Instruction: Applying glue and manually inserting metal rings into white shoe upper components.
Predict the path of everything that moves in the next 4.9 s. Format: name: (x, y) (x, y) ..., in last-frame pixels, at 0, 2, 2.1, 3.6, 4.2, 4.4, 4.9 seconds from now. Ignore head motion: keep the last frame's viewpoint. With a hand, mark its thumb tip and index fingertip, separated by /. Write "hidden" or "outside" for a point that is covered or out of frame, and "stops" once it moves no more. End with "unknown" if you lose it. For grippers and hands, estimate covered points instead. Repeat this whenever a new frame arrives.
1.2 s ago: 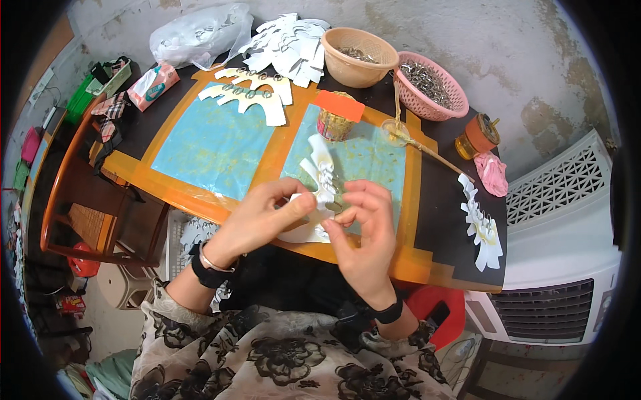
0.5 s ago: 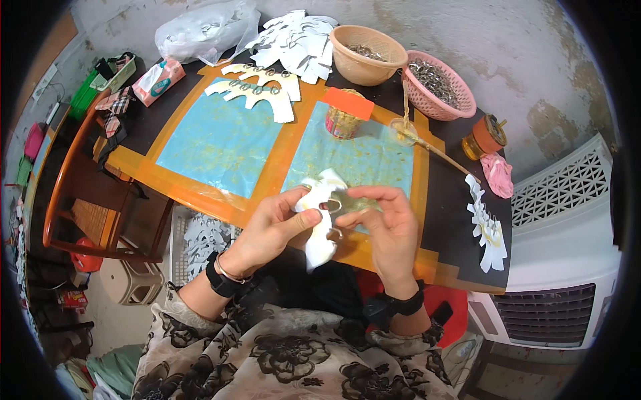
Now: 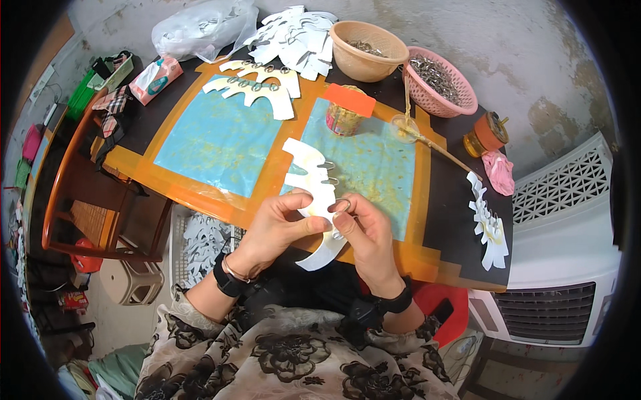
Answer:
white shoe upper piece with metal rings: (319, 200) (325, 217) (325, 215) (305, 191) stops
left hand: (322, 221)/(322, 213) (333, 230)/(331, 228) (332, 226)/(331, 226) (292, 150)/(312, 163) (289, 157)/(314, 175) (281, 150)/(309, 165) (277, 151)/(302, 155)
right hand: (334, 212)/(336, 219) (336, 201)/(328, 202) (336, 200)/(329, 203) (345, 202)/(320, 208) (306, 230)/(314, 226) (316, 229)/(318, 199) (347, 215)/(333, 187)

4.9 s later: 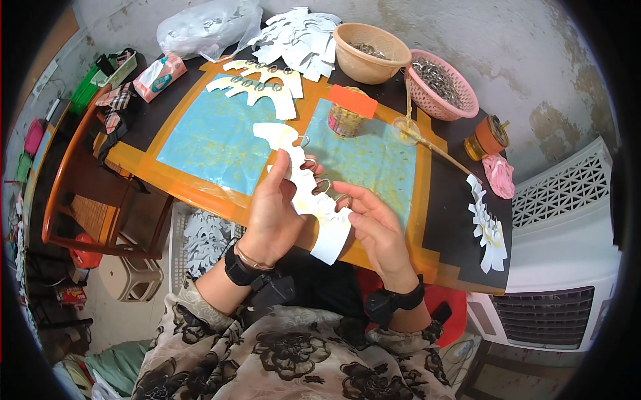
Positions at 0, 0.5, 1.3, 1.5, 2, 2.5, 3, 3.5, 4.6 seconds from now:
white shoe upper piece with metal rings: (306, 194) (307, 195) (315, 195) (318, 195) (309, 196) (314, 201) (311, 198) (311, 203) (318, 198)
left hand: (279, 149)/(304, 154) (283, 153)/(308, 158) (287, 159)/(315, 164) (289, 157)/(316, 164) (274, 154)/(304, 156) (282, 155)/(308, 161) (277, 154)/(307, 157) (285, 158)/(311, 163) (293, 161)/(325, 163)
right hand: (347, 215)/(334, 186) (324, 222)/(330, 187) (351, 218)/(345, 173) (357, 219)/(348, 172) (361, 233)/(345, 183) (347, 205)/(346, 220) (406, 198)/(362, 203) (316, 229)/(331, 225) (347, 195)/(331, 206)

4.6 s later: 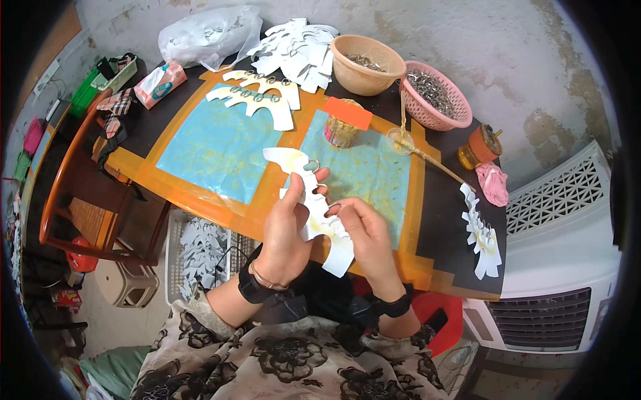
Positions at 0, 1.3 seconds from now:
white shoe upper piece with metal rings: (316, 207) (484, 223)
left hand: (291, 172)/(322, 174) (299, 193)/(313, 195)
right hand: (344, 204)/(328, 215) (500, 222)/(493, 224)

